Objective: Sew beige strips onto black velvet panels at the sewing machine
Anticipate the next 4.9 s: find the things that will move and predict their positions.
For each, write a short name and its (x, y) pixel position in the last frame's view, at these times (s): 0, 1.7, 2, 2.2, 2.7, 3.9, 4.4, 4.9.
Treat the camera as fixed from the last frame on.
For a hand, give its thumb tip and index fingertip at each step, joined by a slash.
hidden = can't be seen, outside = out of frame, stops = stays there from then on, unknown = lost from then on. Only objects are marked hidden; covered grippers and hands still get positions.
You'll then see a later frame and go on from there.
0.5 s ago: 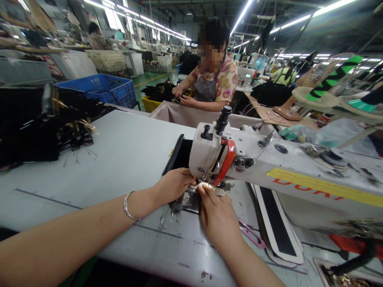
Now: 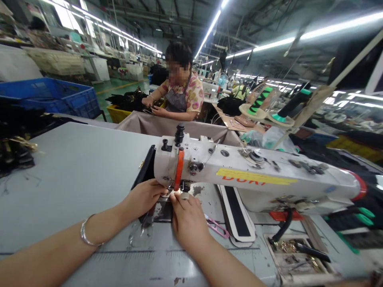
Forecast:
beige strip with rounded ends: (237, 211) (240, 212) (188, 240) (181, 270) (166, 279) (165, 256) (135, 264) (164, 260)
left hand: (162, 190)/(168, 194) (156, 206)/(163, 196) (186, 241)/(194, 224) (190, 267)/(192, 248) (168, 261)/(172, 236) (161, 223)/(173, 207) (130, 268)/(137, 268) (156, 222)/(166, 210)
right hand: (175, 212)/(170, 195) (252, 217)/(247, 198) unknown

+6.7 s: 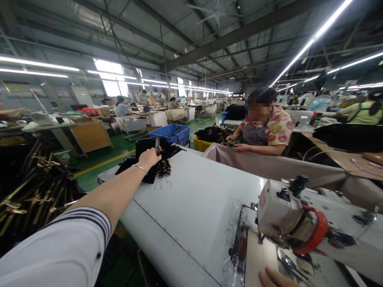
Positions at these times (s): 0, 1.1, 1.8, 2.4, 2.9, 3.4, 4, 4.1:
black velvet zippered panel: (156, 148) (173, 174) (192, 230) outside outside outside outside outside
black velvet zippered panel: hidden (175, 182) (169, 175) stops
left hand: (161, 155)/(155, 153) (167, 183)/(173, 181) (210, 201)/(206, 199) (255, 242)/(258, 246) (258, 238)/(260, 243) (257, 261)/(263, 258) (257, 264)/(265, 258) (256, 261)/(265, 253)

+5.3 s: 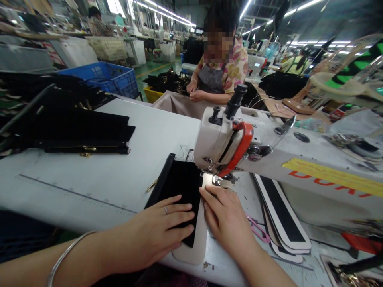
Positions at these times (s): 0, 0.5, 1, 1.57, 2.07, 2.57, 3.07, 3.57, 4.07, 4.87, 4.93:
beige strip with rounded ends: (201, 217) (201, 197) (204, 180) (204, 178) (202, 175) (204, 176) (203, 175) (191, 157) (200, 107) hidden hidden
black velvet zippered panel: (177, 198) (179, 179) (181, 166) (185, 153) (185, 150) (185, 149) (183, 149) (179, 140) (185, 109) hidden hidden
stack of beige and black strips: (282, 214) (282, 214) (282, 214) (282, 214) (282, 214) (282, 214) (282, 214) (282, 214) (275, 209) (282, 214) (281, 215)
left hand: (179, 242)/(195, 233) (181, 219)/(195, 219) (188, 200)/(197, 200) (194, 183)/(200, 183) (194, 175)/(202, 177) (193, 171)/(200, 176) (193, 172)/(199, 176) (185, 163)/(187, 162) unknown
right hand: (208, 206)/(200, 190) (208, 205)/(201, 188) (208, 204)/(201, 188) (207, 200)/(201, 184) (207, 198)/(202, 180) (207, 197)/(202, 178) (206, 197)/(201, 179) (212, 199)/(204, 192) (270, 218)/(282, 201) (291, 217)/(293, 219) (297, 216)/(293, 218)

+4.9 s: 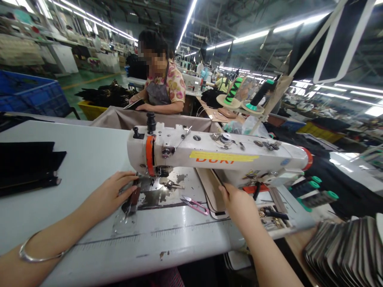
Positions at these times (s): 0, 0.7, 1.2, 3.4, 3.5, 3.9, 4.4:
right hand: (222, 189)/(224, 192) (236, 188)/(237, 191) (211, 196)/(217, 191) (210, 195)/(220, 187) (205, 196)/(216, 187) (208, 193)/(218, 180) (212, 186)/(222, 180)

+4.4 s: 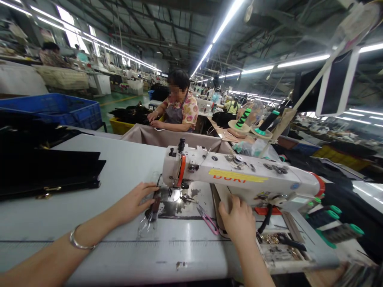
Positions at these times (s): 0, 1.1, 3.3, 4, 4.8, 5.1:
black velvet zippered panel: (51, 173) (51, 173) (51, 173) (118, 219) (127, 256) (125, 262)
beige strip with rounded ends: (224, 203) (226, 203) (168, 225) (166, 242) stops
stack of beige and black strips: (225, 210) (221, 208) (219, 206) stops
left hand: (154, 199)/(161, 189) (221, 229)/(221, 204) (141, 195)/(149, 187) (81, 227)/(94, 229) (153, 198)/(145, 198) (153, 197)/(149, 197)
right hand: (224, 204)/(234, 198) (229, 207)/(227, 204) (181, 223)/(175, 216) (181, 213)/(172, 205) (178, 211)/(172, 203) (178, 211)/(172, 204)

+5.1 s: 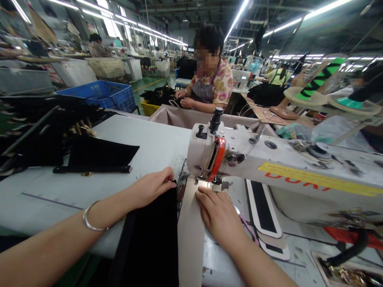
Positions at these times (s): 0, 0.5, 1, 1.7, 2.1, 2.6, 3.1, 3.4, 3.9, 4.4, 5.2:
black velvet zippered panel: (151, 239) (167, 234) (170, 229) (170, 225) (174, 215) (175, 199) (177, 183) (178, 173) (180, 161) (180, 158) (177, 152)
beige strip with rounded ends: (190, 237) (197, 239) (198, 241) (199, 237) (199, 231) (199, 217) (199, 196) (201, 187) (200, 183) (200, 183) hidden
left hand: (176, 184)/(171, 183) (192, 184)/(193, 186) (192, 182)/(194, 185) (191, 198)/(197, 192) (180, 261)/(198, 237) (178, 247)/(194, 241) (180, 218)/(194, 221) (185, 204)/(195, 205) (191, 185)/(197, 188) (190, 181)/(196, 185) (191, 170)/(195, 173)
right hand: (203, 205)/(196, 194) (203, 205)/(196, 188) (204, 205)/(198, 187) (207, 204)/(198, 190) (206, 205)/(198, 191) (207, 205)/(199, 191) (208, 205)/(199, 191) (208, 205)/(198, 191) (209, 205)/(199, 189) (208, 203)/(199, 186) (253, 209)/(266, 195)

